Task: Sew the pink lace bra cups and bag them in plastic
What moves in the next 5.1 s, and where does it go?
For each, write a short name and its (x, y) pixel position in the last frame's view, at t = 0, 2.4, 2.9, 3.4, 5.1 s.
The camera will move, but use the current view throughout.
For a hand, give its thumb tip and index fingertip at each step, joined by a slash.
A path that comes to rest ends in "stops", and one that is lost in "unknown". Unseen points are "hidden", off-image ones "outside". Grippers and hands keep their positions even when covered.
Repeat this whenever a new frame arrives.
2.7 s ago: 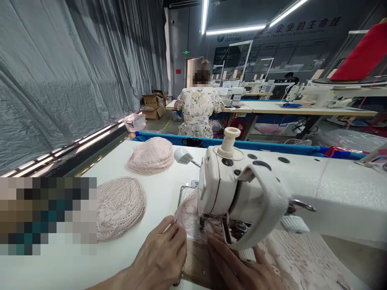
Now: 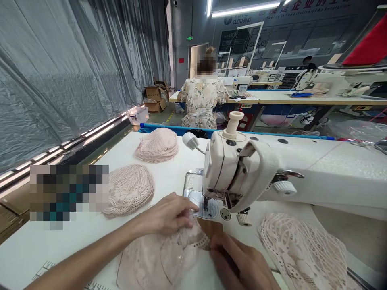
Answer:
pink lace bra cup with mesh lining: (162, 255) (167, 250) (170, 241) (166, 225) (178, 198)
left hand: (192, 224)/(198, 213) (192, 216)/(198, 206) (188, 201)/(193, 200) (195, 222)/(200, 220) (204, 223)/(202, 234)

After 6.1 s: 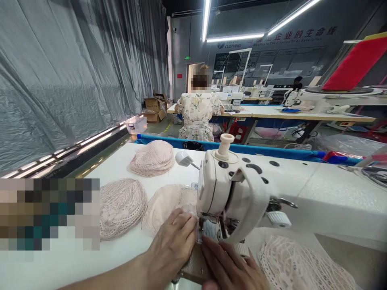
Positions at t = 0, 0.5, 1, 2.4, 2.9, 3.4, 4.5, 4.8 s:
pink lace bra cup with mesh lining: (171, 208) (168, 220) hidden hidden hidden hidden hidden hidden
pink openwork lace bra cup: (299, 264) (299, 264) (299, 264) (299, 264) (292, 268) hidden hidden hidden
left hand: (193, 235)/(199, 237) (150, 244)/(158, 247) unknown

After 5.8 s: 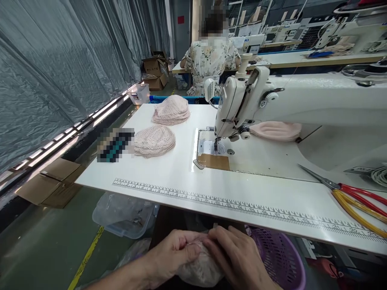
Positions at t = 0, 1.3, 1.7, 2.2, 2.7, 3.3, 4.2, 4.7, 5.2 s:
pink openwork lace bra cup: (201, 264) (193, 264) (189, 268) (186, 269) (176, 263) (183, 261) (174, 267) (177, 259) (190, 261)
left hand: (206, 247)/(220, 246) (189, 281)/(194, 263) (189, 266)/(190, 263) (182, 271)/(183, 273) (169, 260)/(167, 262) (171, 253)/(164, 255) (174, 274)/(169, 271) (176, 262)/(175, 262) (177, 279)/(185, 263)
right hand: (209, 237)/(212, 248) (199, 275)/(206, 279) (211, 285)/(209, 277) (208, 270)/(201, 254) (196, 282)/(197, 259) (210, 272)/(214, 266) outside/(177, 252) (196, 283)/(193, 278) (202, 275)/(203, 277)

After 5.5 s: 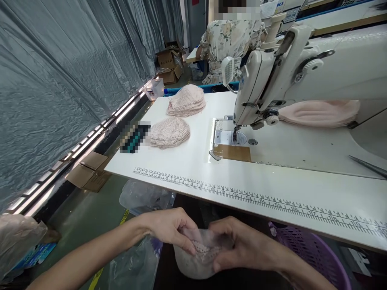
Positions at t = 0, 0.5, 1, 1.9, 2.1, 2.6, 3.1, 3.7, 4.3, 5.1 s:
pink openwork lace bra cup: (201, 254) (207, 247) (211, 243) (210, 245) (209, 246) (212, 253) (210, 248) (205, 250) (210, 258) (208, 260)
left hand: (200, 259)/(202, 254) (196, 254)/(201, 238) (198, 245)/(201, 234) (187, 246)/(208, 242) (204, 260)/(210, 247) (207, 255)/(208, 251) (205, 245)/(203, 246) (200, 244)/(198, 249) (212, 263)/(208, 257) (196, 269)/(193, 258)
right hand: (213, 271)/(217, 260) (212, 255)/(223, 258) (217, 253)/(231, 257) (219, 251)/(229, 253) (217, 251)/(227, 254) (222, 264)/(222, 268) (220, 267)/(225, 263) (214, 262)/(222, 266) (220, 264)/(218, 264) (228, 277)/(225, 271)

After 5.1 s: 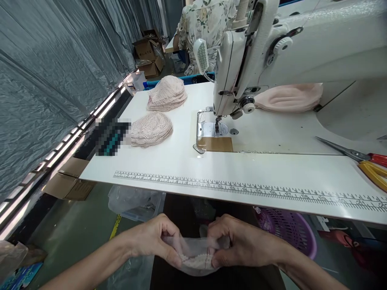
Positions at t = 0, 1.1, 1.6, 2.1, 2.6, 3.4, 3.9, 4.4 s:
pink openwork lace bra cup: (196, 257) (199, 258) (199, 258) (193, 247) (185, 244) (173, 239) (169, 235) (167, 233)
left hand: (184, 269)/(181, 258) (188, 269)/(185, 261) (186, 264)/(184, 257) (169, 242)/(161, 241) (162, 234)/(154, 235) (159, 224)/(150, 231) (155, 224)/(149, 231) (153, 224)/(146, 231)
right hand: (216, 269)/(213, 264) (214, 267)/(208, 270) (217, 277)/(212, 268) (228, 233)/(211, 244) (228, 275)/(208, 229) (186, 210)/(185, 206) unknown

